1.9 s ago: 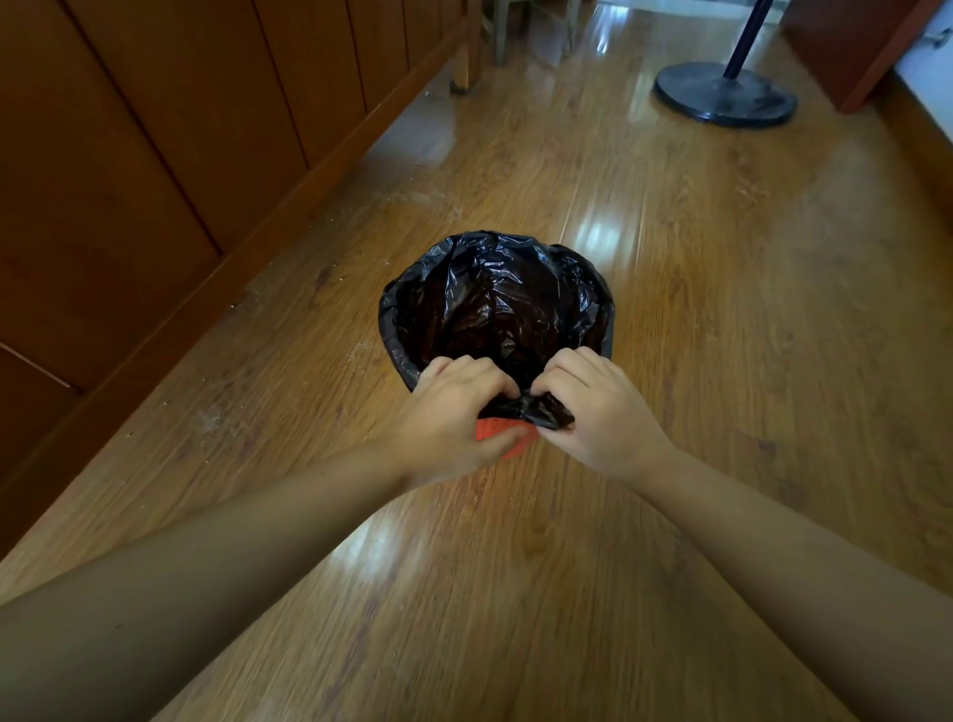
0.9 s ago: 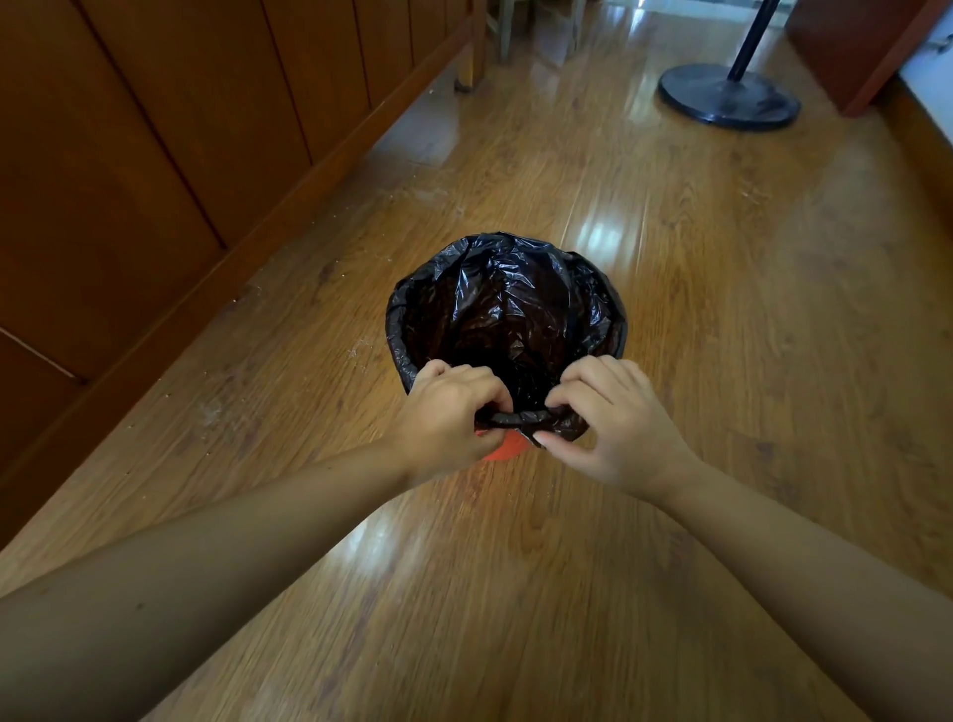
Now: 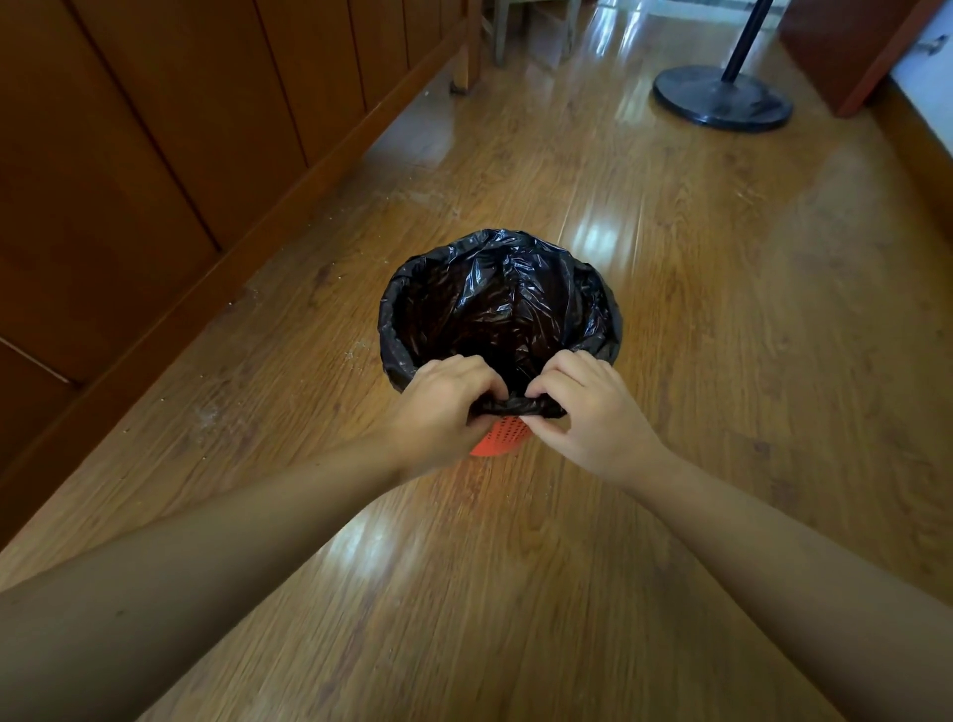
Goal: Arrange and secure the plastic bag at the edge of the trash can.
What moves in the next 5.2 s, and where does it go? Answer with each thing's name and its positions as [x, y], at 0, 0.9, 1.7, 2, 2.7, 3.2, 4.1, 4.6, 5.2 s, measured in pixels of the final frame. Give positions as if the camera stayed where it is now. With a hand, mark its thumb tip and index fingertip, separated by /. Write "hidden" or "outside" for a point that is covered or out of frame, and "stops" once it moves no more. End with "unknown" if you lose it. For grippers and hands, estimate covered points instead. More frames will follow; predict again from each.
black plastic trash bag: [500, 313] [497, 310] [505, 311] [497, 313] [492, 310] [493, 311] [481, 307] [480, 305] [489, 307]
red mesh trash can: [500, 354] [497, 353] [502, 353] [497, 353] [495, 350] [494, 350] [482, 344] [481, 342] [489, 344]
left hand: [494, 409]/[503, 400] [498, 416]/[509, 395] [505, 413]/[503, 392] [472, 399]/[484, 389] [512, 414]/[510, 382] [496, 404]/[500, 392] [452, 387]/[473, 378] [478, 397]/[477, 372] [473, 391]/[481, 384]
right hand: [527, 410]/[533, 396] [516, 419]/[524, 392] [510, 415]/[517, 397] [549, 407]/[547, 394] [527, 429]/[534, 419] [529, 409]/[532, 391] [547, 393]/[544, 377] [528, 402]/[530, 393] [523, 394]/[522, 376]

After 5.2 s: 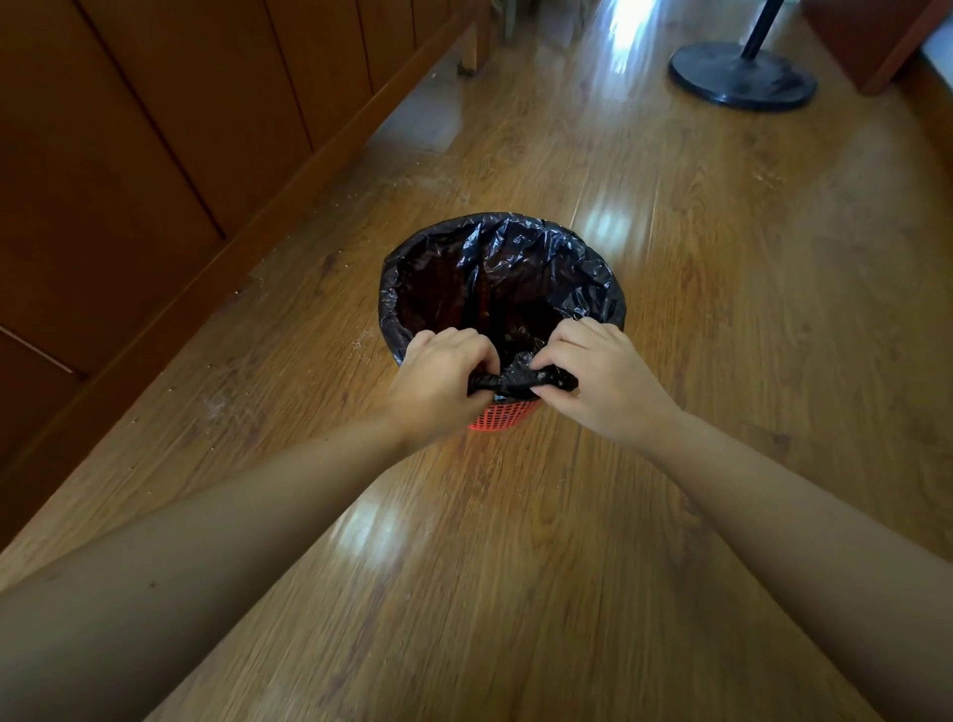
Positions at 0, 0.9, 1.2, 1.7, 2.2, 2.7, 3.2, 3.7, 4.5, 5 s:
black plastic trash bag: [502, 295] [505, 295] [509, 294] [521, 291] [520, 291] [517, 295] [505, 297] stops
left hand: [485, 382]/[493, 376] [518, 386]/[526, 369] [483, 378]/[501, 370] [515, 380]/[516, 366] [497, 370]/[513, 368] [523, 381]/[520, 374] [514, 394]/[515, 362] [511, 387]/[505, 370] [515, 383]/[521, 365] [511, 386]/[516, 367]
right hand: [537, 385]/[535, 367] [540, 394]/[540, 352] [554, 377]/[550, 355] [529, 379]/[532, 368] [540, 377]/[540, 368] [528, 389]/[527, 366] [533, 379]/[534, 364] [540, 384]/[539, 362] [540, 391]/[538, 365] [534, 375]/[524, 352]

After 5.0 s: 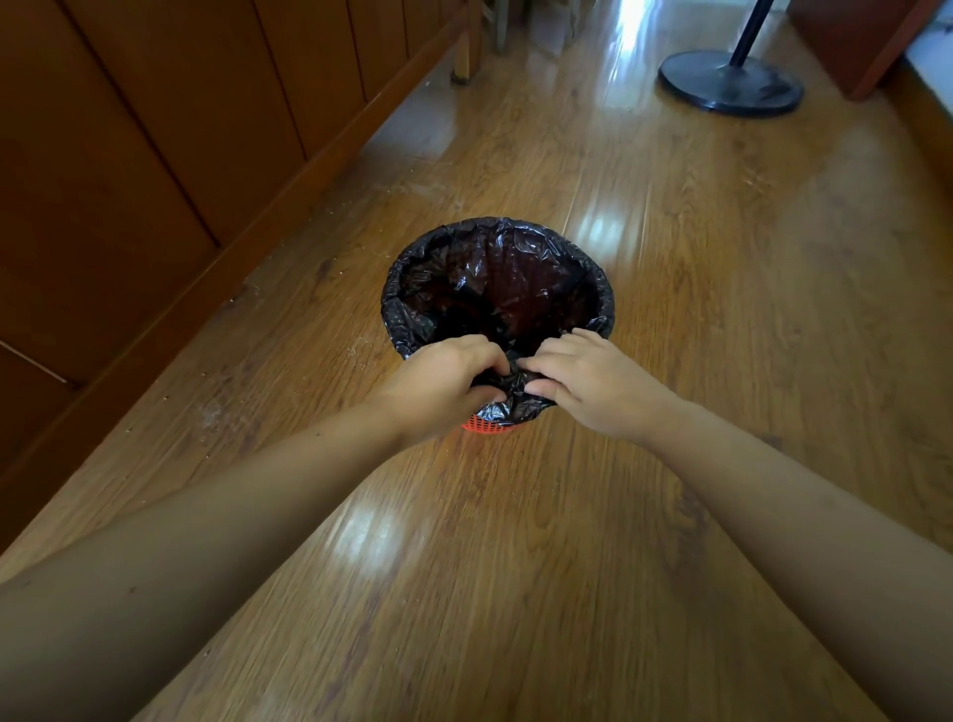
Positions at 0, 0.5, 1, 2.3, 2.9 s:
left hand: [503, 391]/[508, 372] [509, 398]/[511, 369] [465, 380]/[490, 367] [509, 387]/[501, 346] [488, 336]/[473, 314]
right hand: [525, 379]/[515, 357] [521, 386]/[517, 371] [539, 386]/[541, 371] [557, 380]/[563, 357] [541, 336]/[543, 317]

